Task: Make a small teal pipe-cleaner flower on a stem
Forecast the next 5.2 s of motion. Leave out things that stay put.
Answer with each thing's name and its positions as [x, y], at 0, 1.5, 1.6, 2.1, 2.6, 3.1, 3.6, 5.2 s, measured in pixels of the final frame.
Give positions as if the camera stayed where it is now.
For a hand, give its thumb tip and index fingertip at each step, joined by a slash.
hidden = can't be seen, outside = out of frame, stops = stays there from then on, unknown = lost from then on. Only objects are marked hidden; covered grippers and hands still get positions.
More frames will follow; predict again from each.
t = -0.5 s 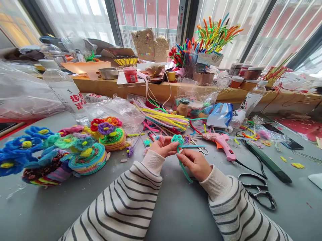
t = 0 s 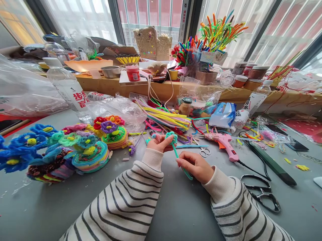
teal pipe-cleaner flower with stem: [172, 141] [175, 124] [175, 123] [162, 121] [161, 119] [169, 117] [171, 117] [172, 132]
light blue straight pipe cleaner: [188, 147] [188, 147] [188, 147] [188, 147] [188, 147] [188, 147] [188, 147] [198, 145]
small silver scissors: [202, 150] [202, 150] [202, 150] [202, 150] [202, 150] [199, 153] [197, 153] [210, 138]
left hand: [177, 136]/[172, 139] [183, 142]/[179, 142] [182, 141]/[178, 141] [178, 136]/[178, 133] [176, 134]/[169, 135] [176, 135]/[172, 131] [176, 135]/[173, 133] [184, 147]/[177, 147]
right hand: [177, 161]/[180, 167] [179, 153]/[177, 165] [179, 153]/[178, 164] [197, 143]/[195, 154] [207, 152]/[208, 152] [204, 158]/[206, 159] [198, 156]/[200, 161] [204, 140]/[204, 148]

